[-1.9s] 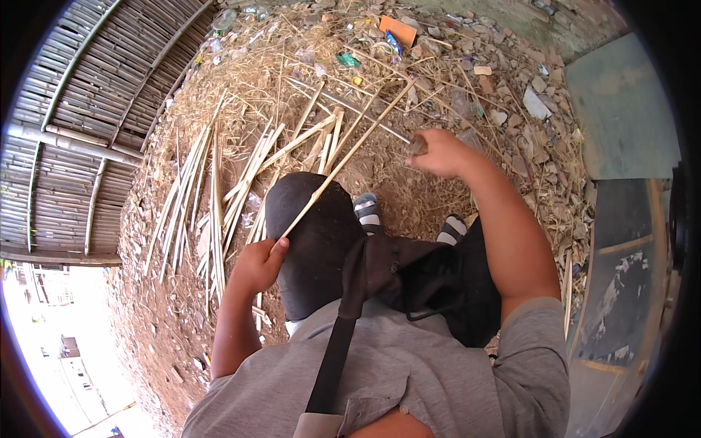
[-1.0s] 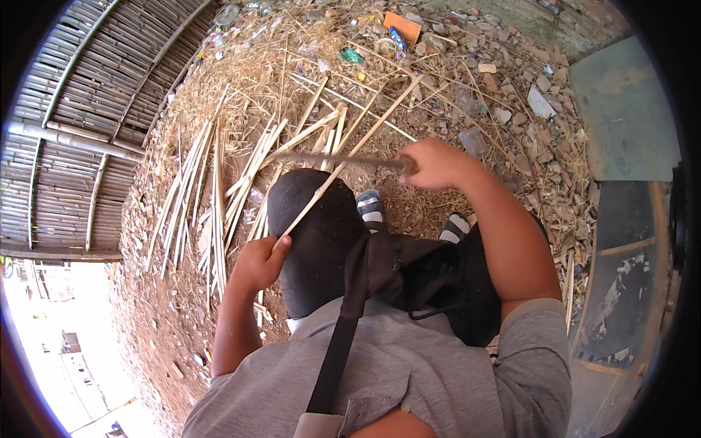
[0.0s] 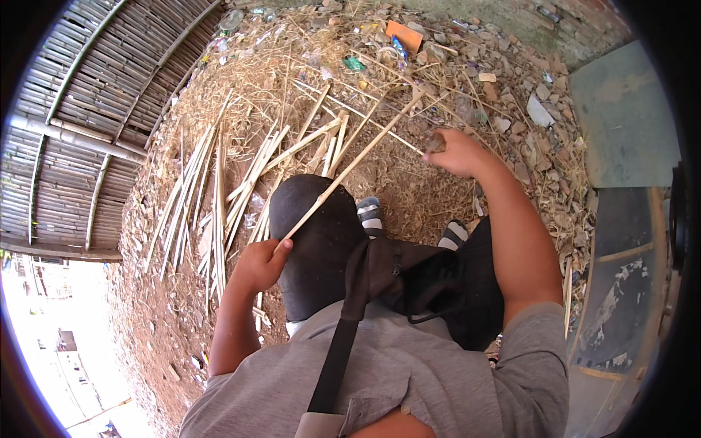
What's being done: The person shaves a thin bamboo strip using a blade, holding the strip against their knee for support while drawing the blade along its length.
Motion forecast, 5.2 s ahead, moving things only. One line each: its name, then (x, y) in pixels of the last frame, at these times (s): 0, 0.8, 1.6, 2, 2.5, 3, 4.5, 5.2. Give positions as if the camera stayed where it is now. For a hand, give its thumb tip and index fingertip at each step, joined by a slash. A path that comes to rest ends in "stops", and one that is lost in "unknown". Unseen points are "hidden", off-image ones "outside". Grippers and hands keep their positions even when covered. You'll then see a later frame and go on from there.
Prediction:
machete with wooden handle: (386, 118) (352, 148) (336, 170) (382, 118) (406, 108) (333, 181) (364, 150) (373, 136)
right hand: (424, 159)/(432, 142) (403, 184)/(406, 165) (398, 194)/(398, 175) (419, 161)/(428, 145) (432, 150)/(439, 139) (397, 194)/(403, 178) (411, 176)/(415, 164) (417, 176)/(422, 163)

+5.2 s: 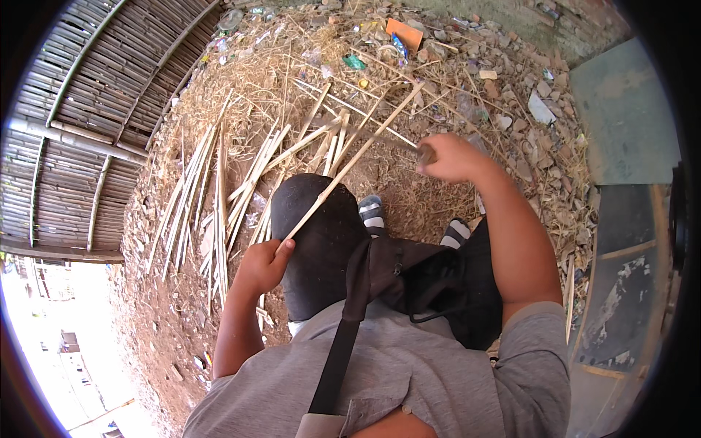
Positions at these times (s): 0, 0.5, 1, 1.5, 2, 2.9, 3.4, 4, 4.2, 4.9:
machete with wooden handle: (375, 135) (331, 183) (371, 119) (410, 104) (346, 164) (402, 98) (356, 152) (338, 177) (390, 103) (410, 103)
right hand: (419, 174)/(424, 161) (397, 196)/(399, 179) (417, 169)/(421, 150) (436, 150)/(443, 134) (408, 185)/(412, 169) (436, 152)/(444, 134) (412, 181)/(415, 169) (403, 192)/(406, 178) (433, 154)/(436, 140) (436, 151)/(442, 141)

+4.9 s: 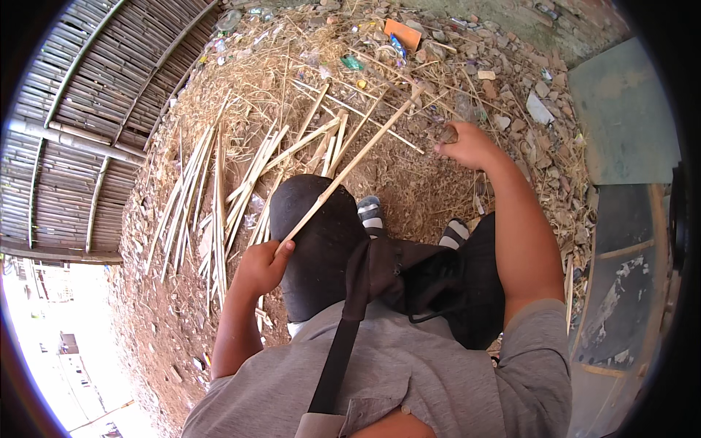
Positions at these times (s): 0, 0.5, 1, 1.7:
machete with wooden handle: (407, 104) (353, 156) (339, 170) (330, 180)
right hand: (433, 152)/(439, 142) (411, 184)/(412, 166) (402, 193)/(403, 173) (395, 195)/(395, 178)

